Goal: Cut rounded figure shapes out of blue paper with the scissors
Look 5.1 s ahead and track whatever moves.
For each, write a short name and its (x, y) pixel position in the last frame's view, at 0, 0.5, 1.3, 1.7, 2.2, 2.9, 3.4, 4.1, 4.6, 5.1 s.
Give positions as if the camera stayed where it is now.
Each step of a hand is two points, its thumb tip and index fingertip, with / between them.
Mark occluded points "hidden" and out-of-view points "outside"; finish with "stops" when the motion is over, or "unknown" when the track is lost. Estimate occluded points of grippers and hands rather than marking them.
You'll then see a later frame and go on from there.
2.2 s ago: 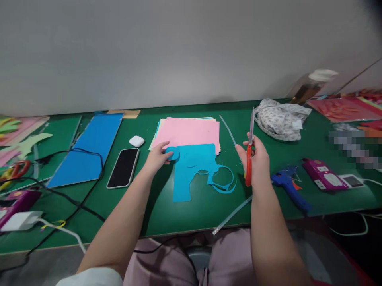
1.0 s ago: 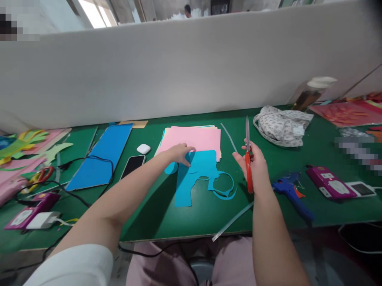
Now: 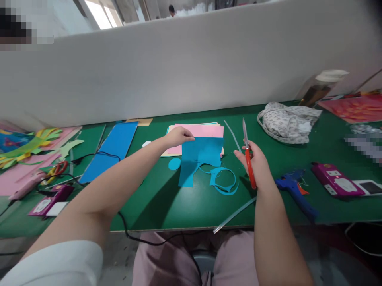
scissors with red and yellow handles: (248, 157) (245, 159) (239, 161) (244, 160) (242, 165) stops
turquoise blue paper sheet: (199, 153) (201, 152) (196, 152) (212, 170) (161, 142) (186, 162) (186, 154) (195, 166) (195, 158) (209, 176)
curly turquoise paper ring scraps: (224, 180) (224, 180) (224, 180) (224, 180) (224, 180) (214, 178) (213, 177) (209, 176) (214, 183) (214, 183)
left hand: (194, 140)/(192, 142) (197, 138)/(191, 140) (186, 135)/(184, 137) (205, 154)/(201, 156) (165, 139)/(169, 141) (189, 152)/(188, 153) (186, 151)/(185, 151) (192, 156)/(191, 158) (190, 151)/(190, 153) (201, 160)/(199, 159)
right hand: (233, 149)/(242, 141) (232, 153)/(239, 145) (230, 157)/(236, 150) (234, 155)/(240, 148) (239, 164)/(237, 154) (217, 190)/(213, 172) (216, 188)/(220, 167) (211, 180)/(213, 165) (228, 157)/(226, 149) (231, 158)/(230, 152)

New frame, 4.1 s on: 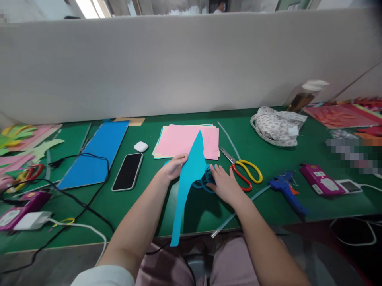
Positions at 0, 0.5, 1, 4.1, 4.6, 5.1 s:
turquoise blue paper sheet: (192, 168) (192, 161) (206, 179) (204, 168) (203, 170) (203, 173)
curly turquoise paper ring scraps: (208, 179) (214, 187) stops
left hand: (189, 158)/(187, 160) (187, 153)/(187, 155) (198, 162)/(196, 161) (193, 154)/(191, 155) stops
right hand: (208, 182)/(210, 167) (225, 159)/(223, 151) (228, 160)/(227, 154) unknown

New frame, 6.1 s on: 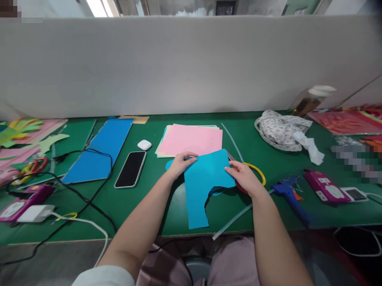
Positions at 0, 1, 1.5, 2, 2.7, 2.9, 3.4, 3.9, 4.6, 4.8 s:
turquoise blue paper sheet: (205, 176) (206, 182) (209, 189) (207, 191) (207, 192) (207, 191) (207, 191) (208, 191) (209, 191) (211, 192)
left hand: (198, 159)/(197, 157) (200, 163)/(201, 161) (207, 168)/(208, 167) (206, 167)/(208, 167) (206, 171)/(210, 171) (207, 171)/(210, 170) (206, 171)/(210, 170) (206, 172)/(209, 170) (202, 172)/(209, 170) (201, 178)/(208, 172)
right hand: (224, 168)/(224, 165) (226, 164)/(226, 166) (227, 164)/(225, 162) (214, 168)/(213, 169) (213, 170)/(212, 169) (213, 169)/(212, 170) (212, 169)/(213, 171) (214, 170)/(213, 169) (216, 175)/(215, 178) (218, 177)/(216, 181)

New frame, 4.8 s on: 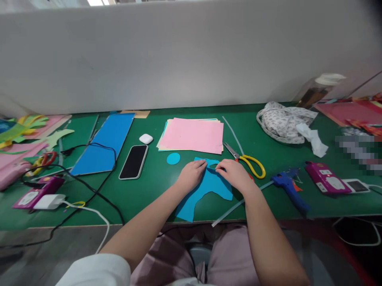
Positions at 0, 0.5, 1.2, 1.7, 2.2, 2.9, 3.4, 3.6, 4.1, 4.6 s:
turquoise blue paper sheet: (211, 184) (215, 190) (226, 229) (226, 217) (230, 209) (234, 203) (233, 203) (232, 203) (231, 205) (222, 203)
long turquoise paper offcut: hidden (192, 199) (192, 191) (193, 177) (198, 174) (205, 170) (207, 167) (207, 163) (209, 171) (210, 164)
left hand: (202, 170)/(208, 164) (201, 172)/(208, 165) (192, 180)/(198, 164) (186, 178)/(189, 176) unknown
right hand: (217, 169)/(215, 173) (221, 195)/(221, 201) (248, 214)/(245, 214) (244, 200)/(242, 201) (248, 194)/(246, 194) (254, 188)/(251, 187) (251, 186)/(249, 185) (249, 184)/(247, 183) (229, 178)/(230, 178) (221, 179)/(222, 180)

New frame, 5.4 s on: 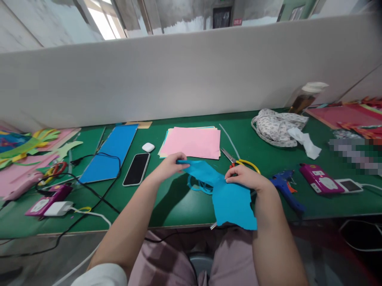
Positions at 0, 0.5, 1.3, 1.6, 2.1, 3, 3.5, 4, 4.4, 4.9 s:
scissors with red and yellow handles: (238, 165) (238, 165) (238, 165) (234, 168) (232, 156) (197, 139) (201, 138) (203, 140) (203, 140) (200, 139)
turquoise blue paper sheet: (230, 202) (237, 201) (217, 165) (208, 135) (192, 123) (192, 120) (200, 127) stops
left hand: (190, 165)/(186, 164) (191, 167)/(193, 163) (217, 161)/(216, 160) (204, 135)/(205, 138) (181, 120)/(184, 130) (191, 128)/(190, 129) (205, 137)/(202, 130) (205, 138)/(202, 131) (206, 138)/(203, 131) (202, 136)/(200, 129)

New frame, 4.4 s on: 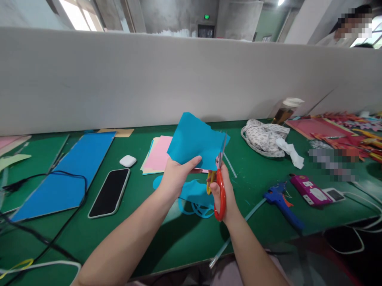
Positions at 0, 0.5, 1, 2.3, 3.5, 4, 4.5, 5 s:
scissors with red and yellow handles: (218, 176) (215, 176) hidden (209, 176) (204, 179) (208, 177) (208, 177) hidden
turquoise blue paper sheet: (196, 141) (193, 140) (191, 138) (186, 133) (183, 131) (195, 140) (194, 141) (189, 138)
left hand: (203, 155)/(198, 145) (199, 153)/(194, 143) (197, 152)/(193, 148) (188, 146)/(182, 143) (178, 142)/(174, 139) (189, 150)/(186, 150) (187, 149)/(184, 147) (182, 145)/(179, 142)

